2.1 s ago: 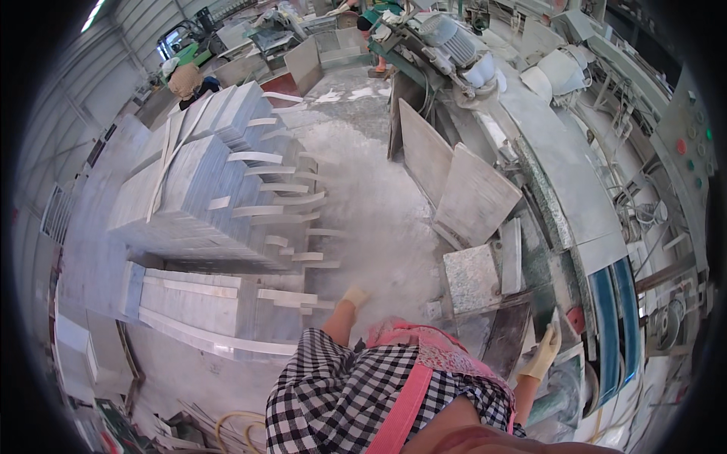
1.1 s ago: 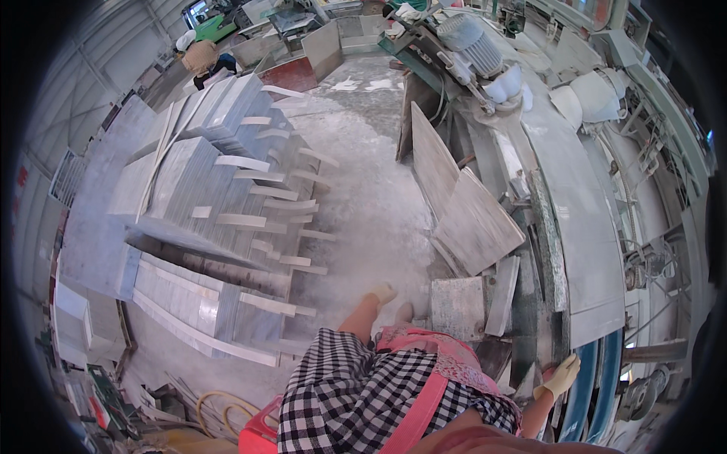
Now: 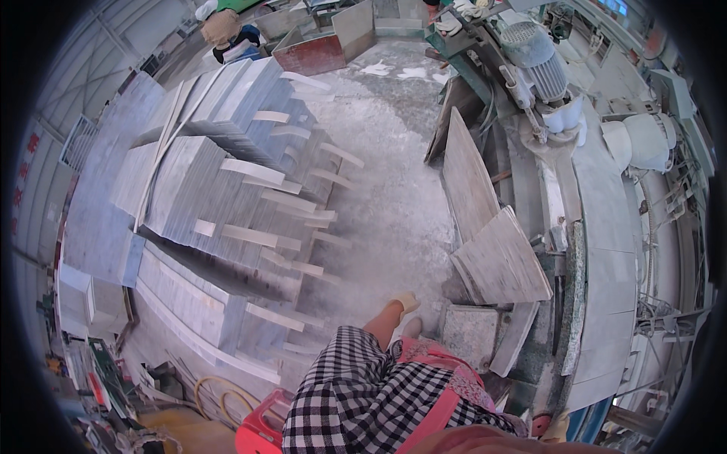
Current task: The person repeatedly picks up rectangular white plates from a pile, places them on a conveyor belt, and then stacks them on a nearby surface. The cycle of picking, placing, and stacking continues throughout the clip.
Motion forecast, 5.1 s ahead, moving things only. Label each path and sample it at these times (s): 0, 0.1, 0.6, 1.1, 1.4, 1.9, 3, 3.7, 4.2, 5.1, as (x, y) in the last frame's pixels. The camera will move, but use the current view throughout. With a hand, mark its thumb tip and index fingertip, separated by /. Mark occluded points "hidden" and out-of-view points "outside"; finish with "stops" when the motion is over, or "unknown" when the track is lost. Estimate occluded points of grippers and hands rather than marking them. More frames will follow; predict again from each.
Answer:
bunch of white marble tiles: (594, 389) (594, 389) (594, 389) (598, 394) (594, 393) (603, 391) (607, 409) (606, 412) (610, 394) (621, 384)
left hand: (420, 302)/(413, 301) (426, 305)/(420, 303) (405, 321)/(399, 326) (441, 302)/(435, 305) (403, 317)/(394, 319) (415, 314)/(407, 314) (593, 381)/(611, 360) (592, 380)/(614, 362) (607, 354)/(607, 354) (612, 328)/(611, 323)
right hand: (569, 406)/(562, 412) (568, 407)/(561, 413) (578, 411)/(567, 422) (591, 393)/(592, 398) (596, 391)/(596, 397) (609, 388)/(609, 385) (590, 407)/(602, 404) (586, 413)/(596, 410) (602, 387)/(606, 383) (601, 383)/(604, 381)

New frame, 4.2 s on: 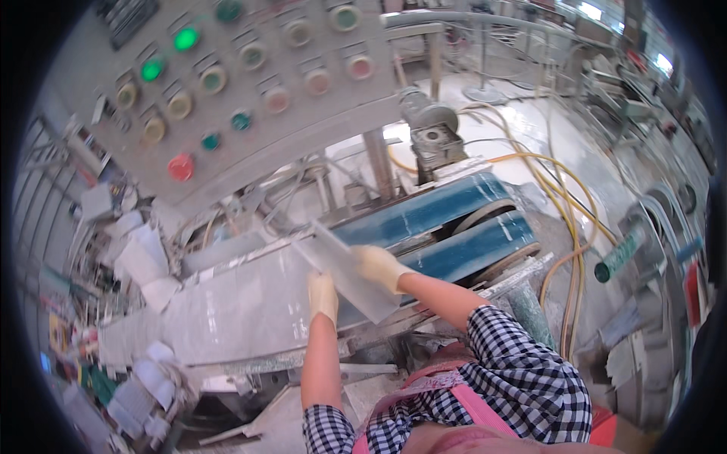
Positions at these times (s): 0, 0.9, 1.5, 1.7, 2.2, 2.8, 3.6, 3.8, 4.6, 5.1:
bunch of white marble tiles: (354, 266) (336, 253) (335, 250) (335, 252) (340, 249) (365, 260) (371, 260) (366, 259) (364, 257) (340, 292)
left hand: (326, 270)/(328, 264) (300, 277)/(297, 275) (310, 276)/(291, 266) (295, 296)/(268, 288) (272, 285)/(273, 282) (307, 268)/(300, 264) (265, 289)/(257, 285) (277, 285)/(286, 278) (297, 336)/(303, 327) (307, 326)/(292, 315)
right hand: (358, 264)/(353, 258) (352, 274)/(351, 266) (348, 270)/(352, 262) (351, 267)/(353, 261) (355, 263)/(359, 260) (362, 266)/(368, 239) (368, 262)/(374, 238) (365, 262)/(374, 241) (362, 258)/(367, 238) (366, 295)/(343, 273)

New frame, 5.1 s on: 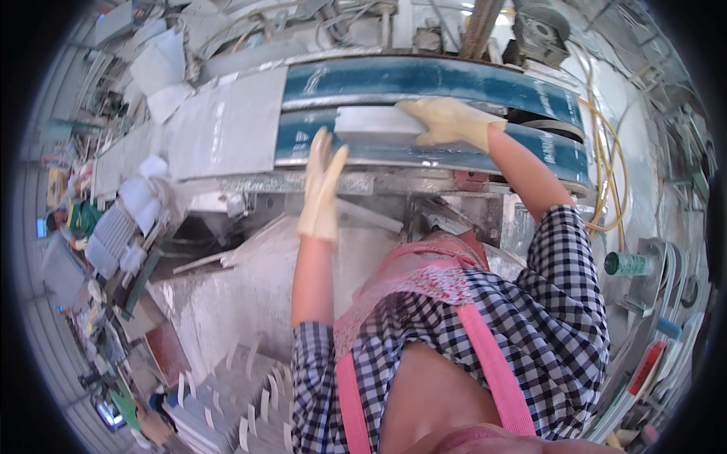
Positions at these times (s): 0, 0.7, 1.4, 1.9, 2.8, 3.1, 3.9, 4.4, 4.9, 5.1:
bunch of white marble tiles: (392, 125) (420, 131) (428, 127) (417, 160) (400, 435) (397, 448) outside outside stops
left hand: (343, 150)/(325, 134) (353, 135)/(367, 115) (376, 142)/(366, 118) (373, 196)/(361, 178) outside/(430, 446) outside outside outside outside outside
right hand: (420, 140)/(403, 106) (466, 146)/(489, 115) (481, 149)/(493, 125) (475, 141)/(468, 133) (367, 435)/(368, 424) (367, 447)/(366, 439) outside outside outside outside

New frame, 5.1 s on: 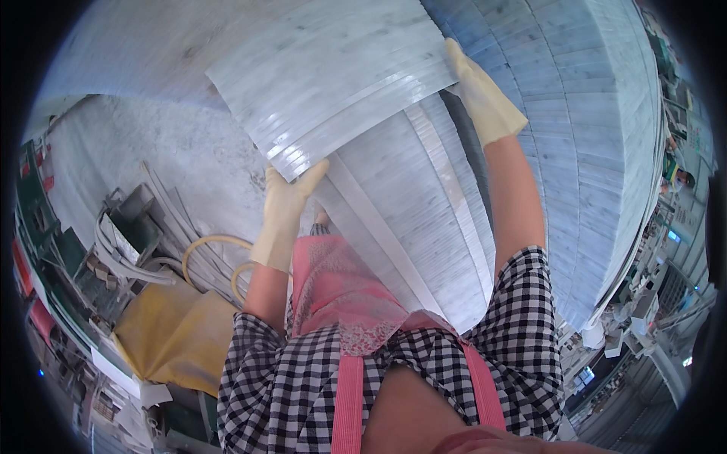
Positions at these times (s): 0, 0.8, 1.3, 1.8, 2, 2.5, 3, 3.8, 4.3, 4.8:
bunch of white marble tiles: (369, 116) (382, 122) (377, 124) (406, 37) stops
left hand: (318, 163)/(291, 149) (295, 144)/(299, 140) (283, 154)/(296, 146) (304, 126)/(297, 119) (295, 108)/(294, 110) (339, 78)/(330, 69) (437, 211)/(447, 206) (463, 238)/(470, 228) (470, 229)/(468, 220) (458, 205)/(457, 197)
right hand: (450, 48)/(445, 53) (451, 49)/(446, 62) (446, 55)/(434, 69) (434, 82)/(447, 70) (465, 157)/(470, 147) (351, 325)/(355, 326) (364, 324)/(361, 318) (359, 346)/(357, 343) (401, 338)/(399, 334) (415, 349)/(409, 344)

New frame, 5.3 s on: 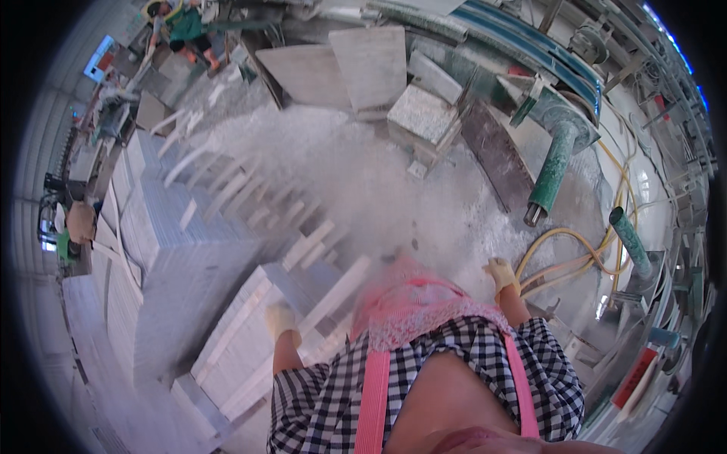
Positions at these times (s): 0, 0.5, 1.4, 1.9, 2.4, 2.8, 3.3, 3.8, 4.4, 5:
bunch of white marble tiles: hidden hidden (452, 13) (452, 13) (452, 13) (452, 17) (446, 8) (453, 6) (448, 4) (435, 0)
left hand: (282, 310)/(284, 308) (284, 312)/(275, 306) (300, 133)/(302, 139) (384, 24)/(386, 26) (415, 12)/(413, 5) (415, 15)/(413, 8) (410, 11)/(413, 9) (451, 19)/(437, 4) outside (428, 14)/(421, 3)
right hand: (489, 260)/(486, 264) (486, 216)/(485, 222) (444, 118)/(443, 126) (498, 132)/(490, 138) (474, 17)/(484, 25) (466, 13)/(473, 23) (444, 14)/(450, 16) (455, 17)/(461, 18) (451, 14)/(455, 15) (435, 16)/(446, 12)

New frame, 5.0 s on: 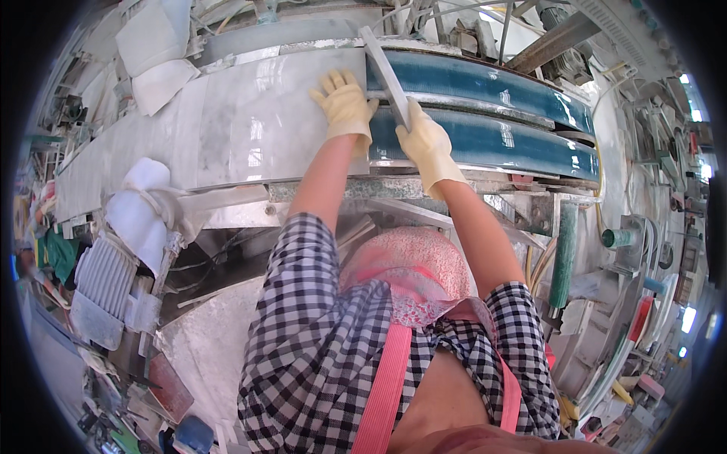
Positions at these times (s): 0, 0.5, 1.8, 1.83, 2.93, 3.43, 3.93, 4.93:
bunch of white marble tiles: (390, 86) (393, 92) (400, 96) (400, 97) (400, 96) (400, 89) (401, 110) (388, 131)
left hand: (370, 99)/(344, 72) (340, 82)/(336, 72) (319, 85)/(321, 82) (332, 86)/(334, 83) (264, 86)/(264, 83) (380, 72)/(379, 65) (369, 93)/(373, 75) (332, 139)/(312, 94)
right hand: (401, 128)/(411, 100) (409, 127)/(418, 103) (410, 116)/(424, 98) (408, 116)/(425, 98) (415, 119)/(433, 99) (408, 135)/(436, 103) (423, 147)/(430, 104) (449, 154)/(468, 122)

